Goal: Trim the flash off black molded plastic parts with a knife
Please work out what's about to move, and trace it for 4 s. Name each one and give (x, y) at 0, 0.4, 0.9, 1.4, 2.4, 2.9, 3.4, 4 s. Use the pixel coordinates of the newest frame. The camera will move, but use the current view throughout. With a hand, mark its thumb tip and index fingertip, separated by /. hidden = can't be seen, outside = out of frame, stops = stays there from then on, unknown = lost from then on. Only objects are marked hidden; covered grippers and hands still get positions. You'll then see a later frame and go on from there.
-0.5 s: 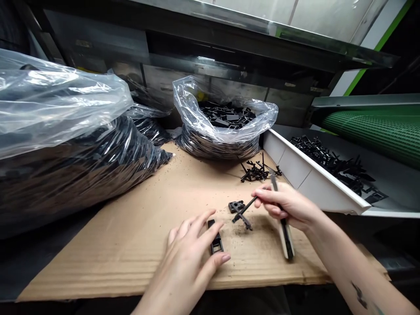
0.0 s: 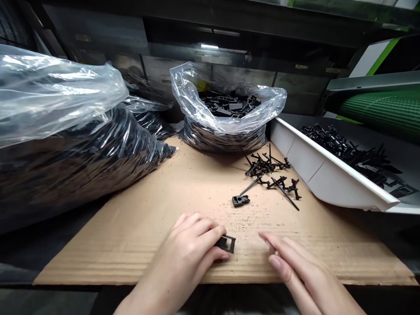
metal utility knife: (276, 230) (265, 239) (251, 250) (252, 252) (282, 251) (272, 261) (276, 260) (280, 259)
black plastic part with rectangular opening: (224, 243) (245, 254) (239, 250) (240, 251) (245, 250) (247, 259) (247, 259) (251, 260)
left hand: (225, 248)/(230, 242) (243, 259)/(249, 253) (236, 254)/(240, 259) (236, 259)/(242, 265) (229, 250)/(241, 228) (237, 246)/(251, 254) (238, 247)/(251, 262) (243, 250)/(259, 254)

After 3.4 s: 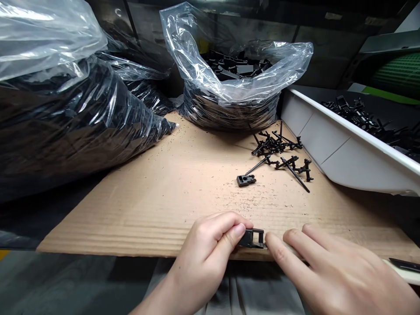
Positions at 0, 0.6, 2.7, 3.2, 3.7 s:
metal utility knife: (284, 241) (288, 240) hidden hidden (265, 227)
black plastic part with rectangular opening: (251, 238) (255, 239) (243, 222) (253, 221) (255, 223)
left hand: (242, 226)/(255, 240) (247, 230)/(265, 234) (254, 214)/(263, 223) (246, 223)/(263, 225) (246, 225)/(262, 228)
right hand: (297, 256)/(268, 242) (266, 248)/(260, 249) unknown

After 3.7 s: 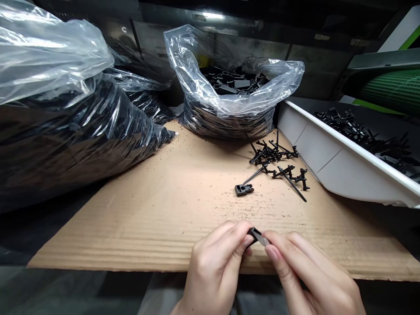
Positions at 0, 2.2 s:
metal utility knife: (262, 240) (267, 257)
black plastic part with rectangular opening: (253, 235) (245, 241)
right hand: (272, 256)/(260, 242) (266, 270)/(259, 249)

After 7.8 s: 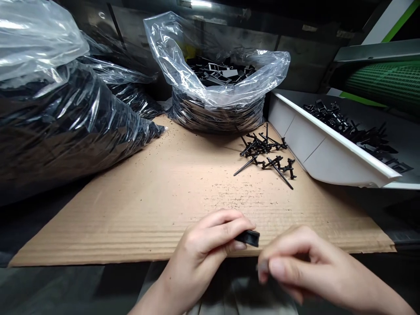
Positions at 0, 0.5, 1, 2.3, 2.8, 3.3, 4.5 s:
metal utility knife: (264, 273) (265, 257) (266, 244) hidden (259, 235) (260, 242) hidden
black plastic part with rounded end: (248, 237) (250, 239) (251, 244) (236, 225) (246, 228) (248, 233) (249, 234)
left hand: (241, 241)/(263, 236) (231, 239)/(258, 230) (236, 241)/(260, 232) (245, 233)/(249, 217) (243, 238)/(255, 218) (248, 238)/(260, 232) (241, 234)/(257, 228)

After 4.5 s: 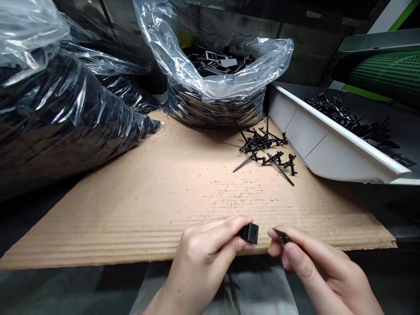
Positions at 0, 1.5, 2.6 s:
metal utility knife: hidden (280, 215) (286, 240)
black plastic part with rounded end: (249, 234) (248, 239) (250, 248)
left hand: (240, 234)/(257, 227) (238, 241)/(253, 229) (251, 256)/(274, 247)

